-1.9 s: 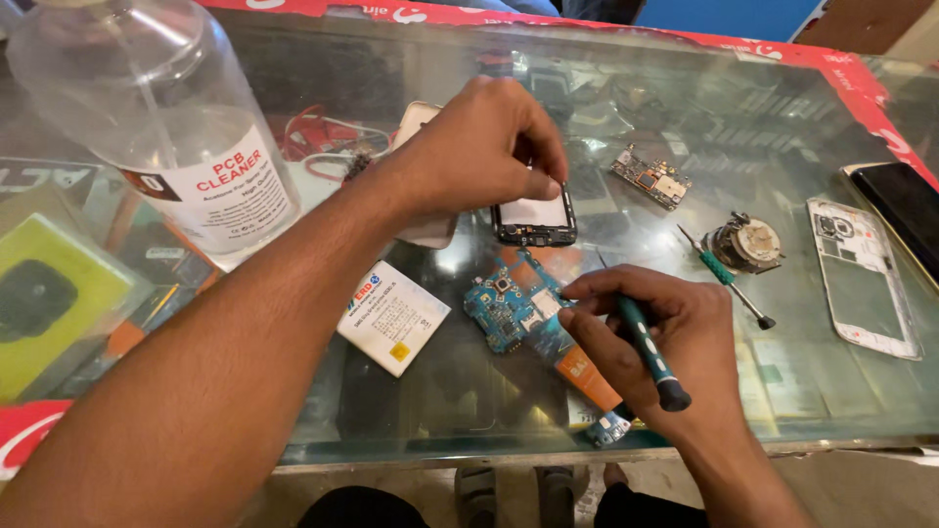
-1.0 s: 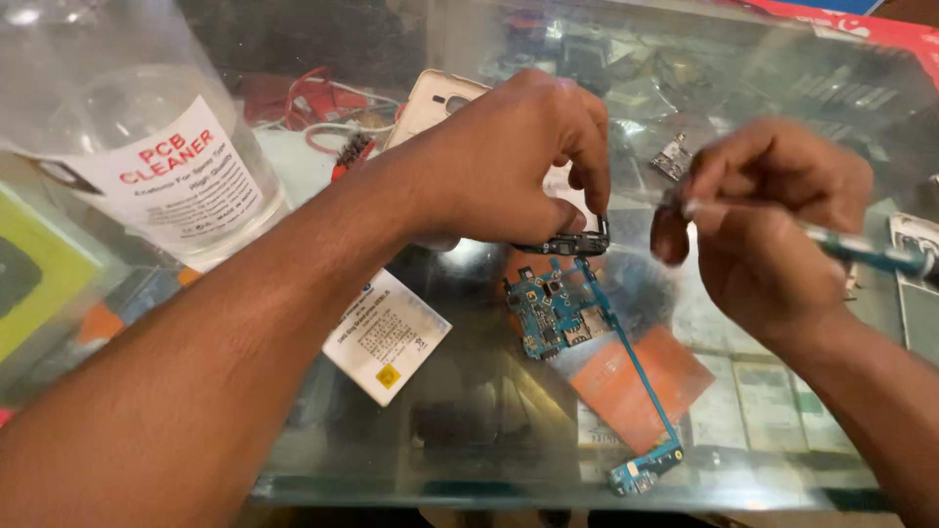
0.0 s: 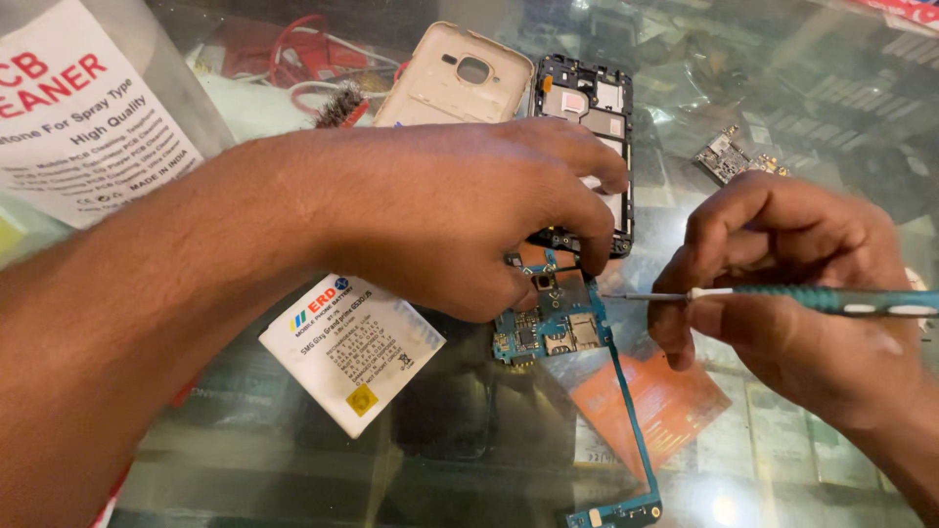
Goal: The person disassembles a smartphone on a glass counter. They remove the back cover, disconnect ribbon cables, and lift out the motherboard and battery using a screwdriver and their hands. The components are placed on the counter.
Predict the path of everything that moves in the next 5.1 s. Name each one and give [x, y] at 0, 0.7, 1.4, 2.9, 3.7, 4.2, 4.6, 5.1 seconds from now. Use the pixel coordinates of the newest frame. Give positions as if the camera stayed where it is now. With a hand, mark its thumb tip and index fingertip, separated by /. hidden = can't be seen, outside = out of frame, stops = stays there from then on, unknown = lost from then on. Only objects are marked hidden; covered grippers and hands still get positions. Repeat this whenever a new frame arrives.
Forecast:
green precision screwdriver: [792, 299] [774, 363] [760, 397] [786, 289] [761, 301] [762, 331] [721, 399] [721, 393]
left hand: [521, 299]/[598, 274] [524, 315]/[570, 261] [518, 284]/[572, 256] [521, 312]/[587, 268] [512, 320]/[576, 271] [507, 316]/[568, 266] [513, 303]/[572, 259] [510, 307]/[573, 260]
right hand: [702, 301]/[704, 272] [670, 357]/[699, 347] [597, 334]/[635, 325] [672, 276]/[661, 276] [665, 295]/[663, 289] [657, 329]/[666, 302] [610, 392]/[622, 385] [605, 390]/[631, 385]

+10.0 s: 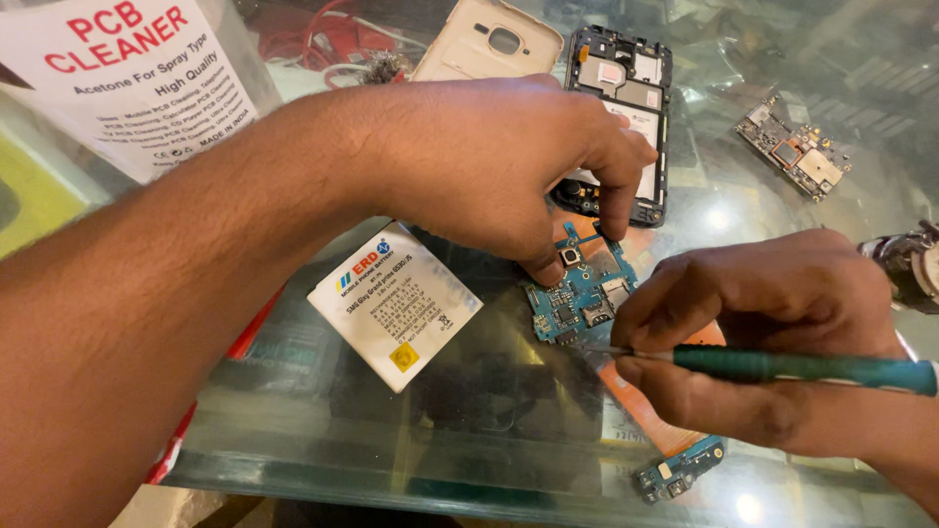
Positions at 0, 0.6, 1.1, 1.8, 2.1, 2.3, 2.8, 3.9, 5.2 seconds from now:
left hand: [543, 284]/[601, 232] [543, 278]/[596, 236] [542, 283]/[601, 234] [546, 286]/[607, 238] [547, 287]/[605, 239] [550, 297]/[616, 246] [545, 287]/[606, 240] [551, 286]/[614, 240] [547, 289]/[616, 239]

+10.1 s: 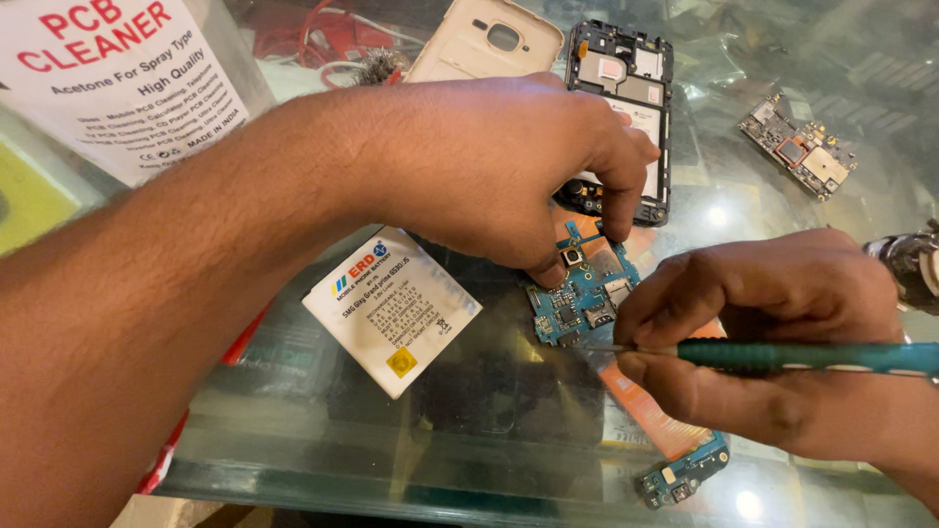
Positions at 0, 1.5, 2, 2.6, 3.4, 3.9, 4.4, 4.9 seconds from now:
green precision screwdriver: [766, 356] [771, 367] [795, 291] [814, 292] [842, 262] [832, 273] [830, 276] [825, 288]
left hand: [540, 283]/[606, 231] [546, 285]/[612, 237] [543, 296]/[606, 244] [525, 281]/[631, 220] [502, 281]/[632, 242] [595, 256]/[617, 228] [565, 238]/[614, 210] [572, 267]/[593, 217]
right hand: [638, 366]/[662, 356] [658, 366]/[685, 360] [700, 302]/[713, 290] [717, 294]/[725, 275] [743, 270]/[757, 267] [732, 274]/[746, 267] [724, 276]/[741, 265] [721, 293]/[744, 283]

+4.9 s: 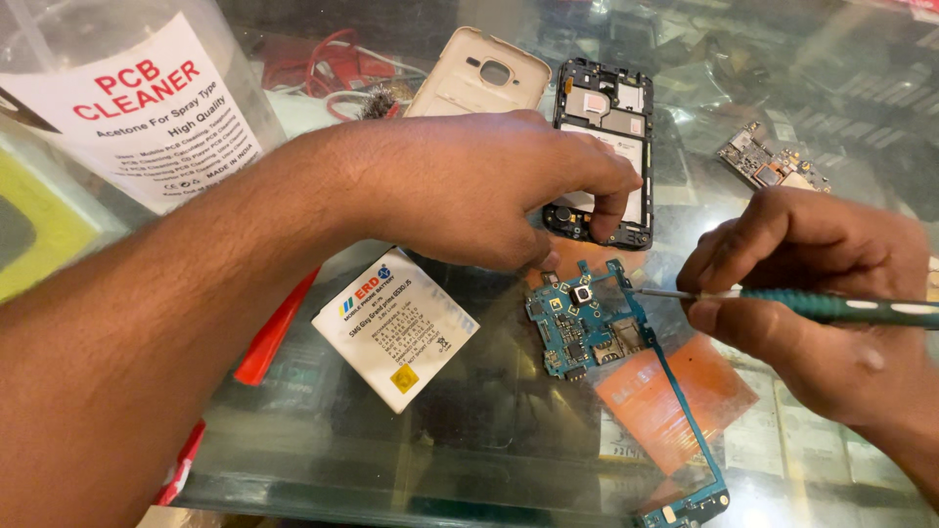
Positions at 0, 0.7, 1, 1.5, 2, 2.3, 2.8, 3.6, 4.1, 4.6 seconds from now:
green precision screwdriver: [801, 304] [769, 317] [764, 322] [761, 335] [778, 334] [763, 336] [760, 338] [757, 335] [770, 339] [769, 341]
left hand: [562, 285]/[581, 237] [556, 284]/[593, 234] [564, 287]/[594, 235] [553, 288]/[587, 232] [558, 289]/[597, 235] [561, 292]/[596, 234] [567, 291]/[596, 237] [565, 303]/[609, 237] [550, 306]/[590, 236] [556, 312]/[599, 233]
right hand: [705, 309]/[726, 299] [675, 324]/[686, 309] [665, 330]/[676, 315] [665, 330]/[676, 319] [684, 338]/[690, 330] [661, 345]/[670, 331] [656, 346]/[671, 332] [656, 338]/[671, 332] [664, 349]/[677, 339] [663, 350]/[678, 340]

